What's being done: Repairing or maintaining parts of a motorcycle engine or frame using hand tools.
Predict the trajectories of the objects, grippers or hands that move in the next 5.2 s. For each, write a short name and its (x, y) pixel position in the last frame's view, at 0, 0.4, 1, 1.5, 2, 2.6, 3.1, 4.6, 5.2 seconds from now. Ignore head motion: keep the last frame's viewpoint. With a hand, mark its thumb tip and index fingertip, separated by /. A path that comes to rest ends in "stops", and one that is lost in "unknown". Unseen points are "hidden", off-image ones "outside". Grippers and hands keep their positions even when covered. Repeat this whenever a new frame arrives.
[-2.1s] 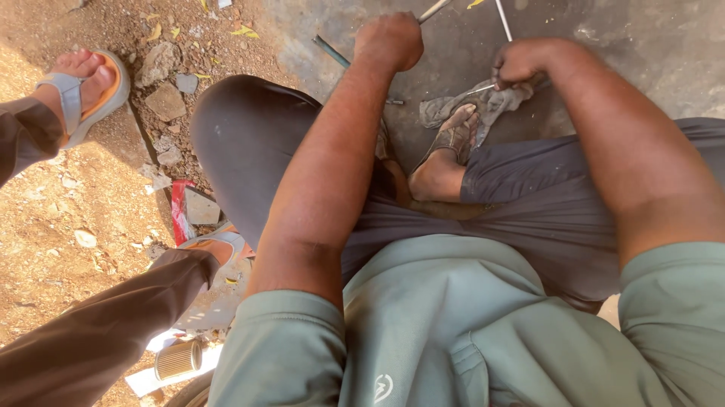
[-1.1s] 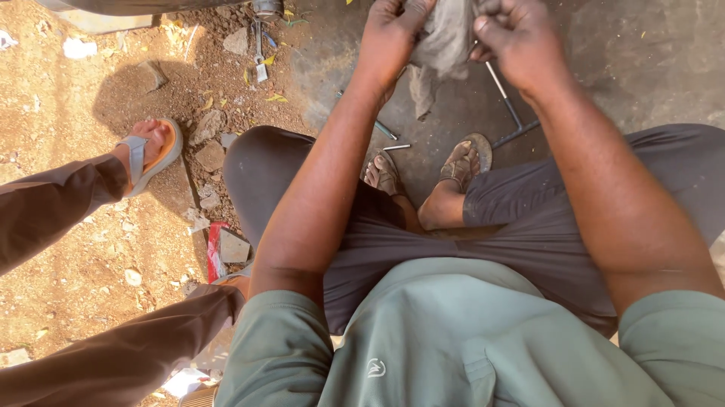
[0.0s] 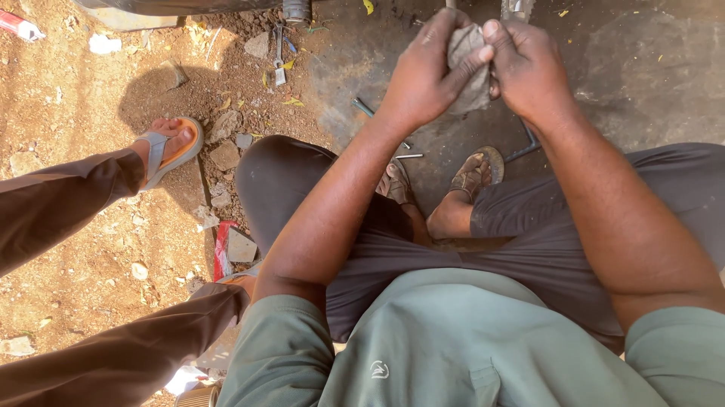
grey cloth rag: (468, 68) (469, 83) (466, 80) (458, 63) (481, 95) (454, 71) (503, 65) (456, 76) (389, 37)
long silver bolt: hidden (487, 71) (499, 42) (522, 18) (504, 42) (529, 24) (538, 21) (487, 49) hidden
left hand: (482, 45)/(460, 22) (485, 72)/(470, 47) (485, 58)/(463, 42) (466, 32)/(451, 14) (490, 48)/(491, 36) (460, 19)/outside (474, 47)/(488, 18) (468, 49)/(463, 14) outside
right hand: (491, 22)/(483, 57) (492, 60)/(490, 59) (506, 44)/(510, 42) outside/(559, 25) (524, 25)/(523, 39) (572, 1)/(552, 32) (564, 8)/(545, 30) (504, 43)/(515, 46) outside

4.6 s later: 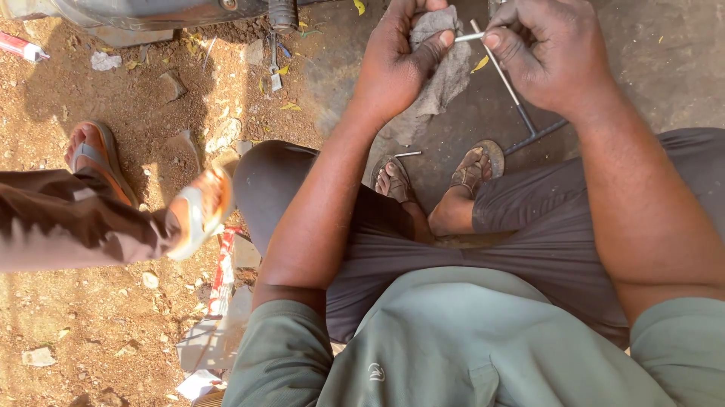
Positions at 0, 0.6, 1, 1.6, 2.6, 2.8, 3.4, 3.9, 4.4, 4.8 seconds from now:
grey cloth rag: (442, 68) (361, 8) (352, 15) (277, 8) outside outside outside (421, 44) (456, 92) (456, 92)
teal T-handle socket wrench: (395, 80) (395, 80) (395, 80) (395, 80) hidden hidden (457, 23) outside outside outside
left hand: (452, 38)/(443, 3) outside outside outside unknown
right hand: (486, 29)/(498, 31) outside outside outside (393, 122)/(403, 112) (391, 126)/(395, 115) (440, 123)/(454, 111) (695, 6)/(689, 14) (577, 32)/(583, 8) (547, 25)/outside

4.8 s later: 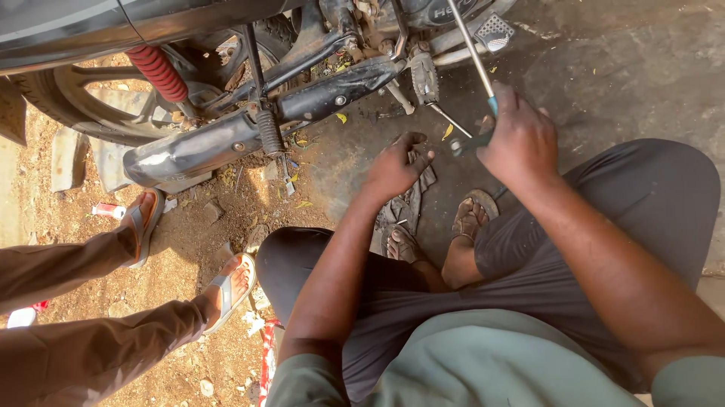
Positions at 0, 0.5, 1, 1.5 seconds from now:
teal T-handle socket wrench: (483, 75) (497, 68) (480, 62) (471, 61)
left hand: (433, 155)/(422, 139) (511, 92)/(519, 97) (503, 77)/(507, 89) (494, 63)/(498, 74)
right hand: (489, 123)/(499, 85) (535, 93)/(514, 97) (500, 175)/(512, 134) (520, 153)/(554, 108)

